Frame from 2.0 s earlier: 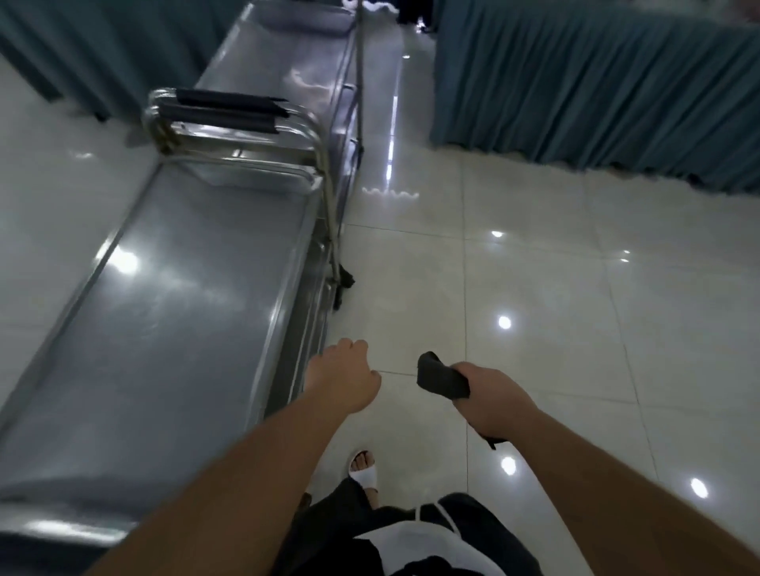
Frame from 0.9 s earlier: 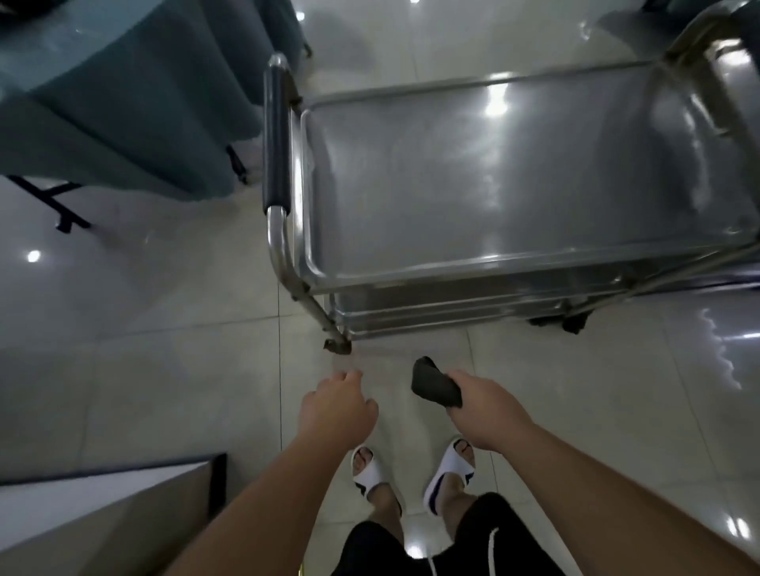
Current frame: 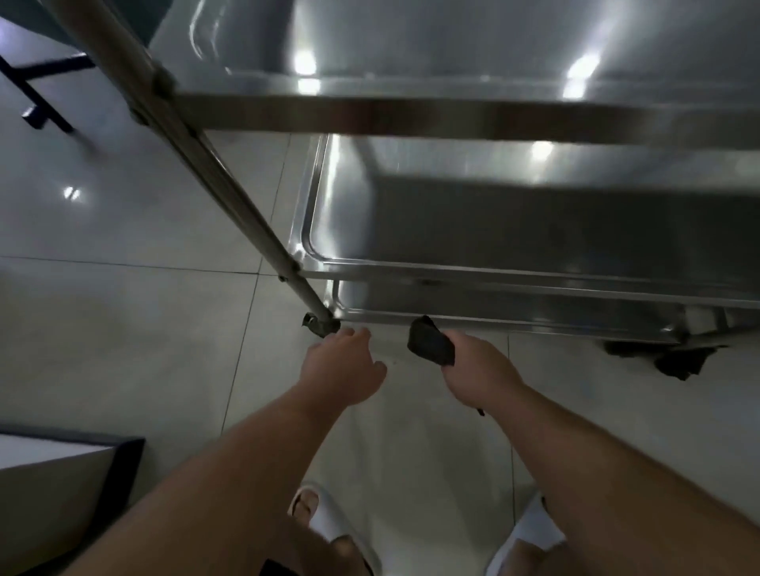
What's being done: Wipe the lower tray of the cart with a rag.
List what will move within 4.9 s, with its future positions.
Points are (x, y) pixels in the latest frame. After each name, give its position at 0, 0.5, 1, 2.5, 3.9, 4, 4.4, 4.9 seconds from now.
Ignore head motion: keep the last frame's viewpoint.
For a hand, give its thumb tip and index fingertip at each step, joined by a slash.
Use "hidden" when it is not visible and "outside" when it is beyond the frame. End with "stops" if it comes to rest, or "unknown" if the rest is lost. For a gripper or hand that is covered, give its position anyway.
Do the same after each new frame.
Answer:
dark cleaning rag: (432, 344) (417, 287) (377, 255) (384, 222) (433, 308) (448, 309) (513, 315) (593, 325)
left hand: (381, 360)/(367, 332) (381, 320)/(373, 299) (345, 334)/(343, 320) (324, 299)/(323, 306) (394, 334)/(388, 317) (408, 332)/(404, 308) (465, 346)/(460, 308) (531, 345)/(534, 309)
right hand: (450, 361)/(440, 348) (422, 300)/(417, 282) (381, 270)/(385, 247) (360, 226)/(373, 206) (417, 329)/(412, 301) (433, 331)/(428, 303) (497, 338)/(493, 308) (575, 342)/(577, 313)

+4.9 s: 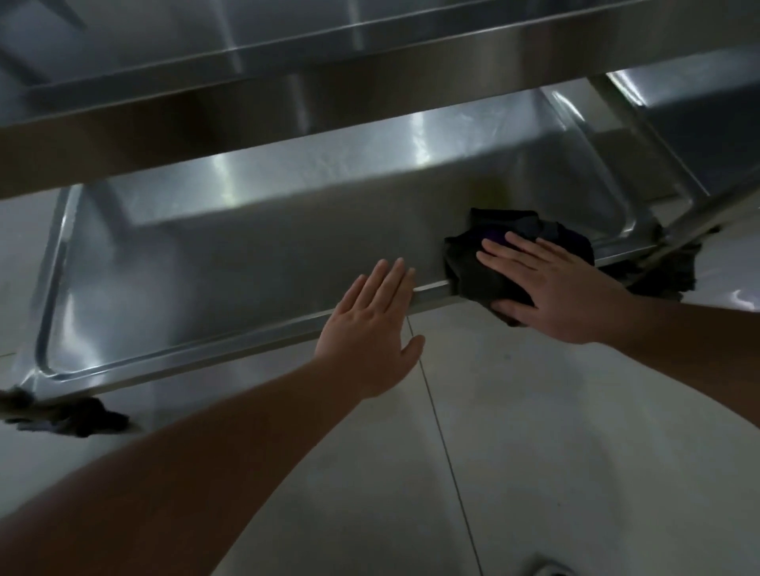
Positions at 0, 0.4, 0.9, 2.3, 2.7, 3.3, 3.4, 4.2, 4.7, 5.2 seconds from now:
dark cleaning rag: (513, 259) (610, 244) (585, 182) (517, 167) (442, 187) (368, 209) (305, 224) (272, 223) (371, 218) (165, 254)
left hand: (424, 328)/(408, 263) (430, 335)/(411, 264) (432, 338)/(412, 263) (427, 344)/(415, 266) (398, 352)/(392, 276) (297, 388)/(284, 305) (297, 386)/(284, 306) (229, 395)/(199, 313) (145, 402)/(78, 330) (144, 398)/(79, 332)
right hand: (495, 298)/(483, 249) (583, 257)/(584, 218) (543, 183)/(557, 159) (470, 165)/(491, 147) (404, 193)/(410, 168) (321, 213)/(342, 183) (266, 241)/(275, 207) (222, 239)/(243, 206) (326, 215)/(352, 191) (116, 287)/(136, 244)

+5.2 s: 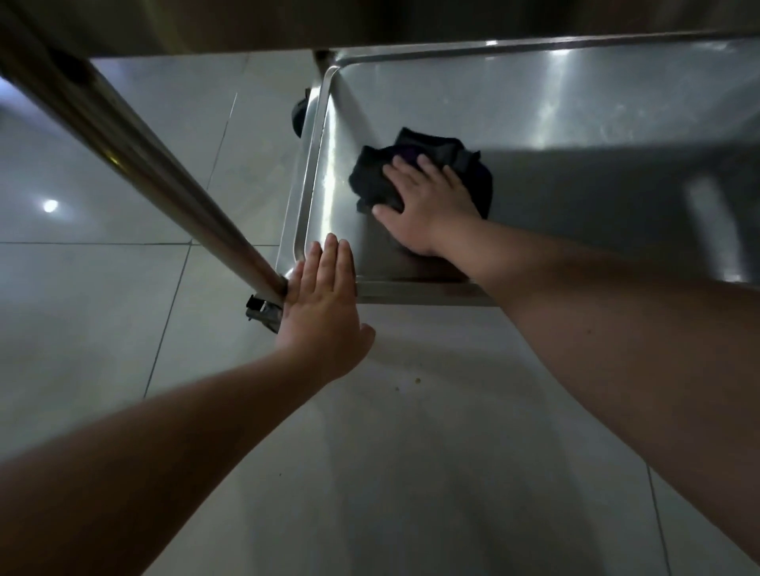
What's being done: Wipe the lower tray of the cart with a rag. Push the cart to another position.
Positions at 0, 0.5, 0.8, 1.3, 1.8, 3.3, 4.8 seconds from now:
dark cleaning rag: (422, 181) (446, 259) (461, 276) (578, 417) hidden hidden hidden
left hand: (368, 320)/(339, 238) (365, 322)/(339, 237) (378, 312)/(357, 224) (500, 448)/(448, 367) unknown
right hand: (375, 203)/(388, 165) (426, 319)/(405, 256) (476, 305)/(433, 275) (658, 449)/(586, 404) unknown

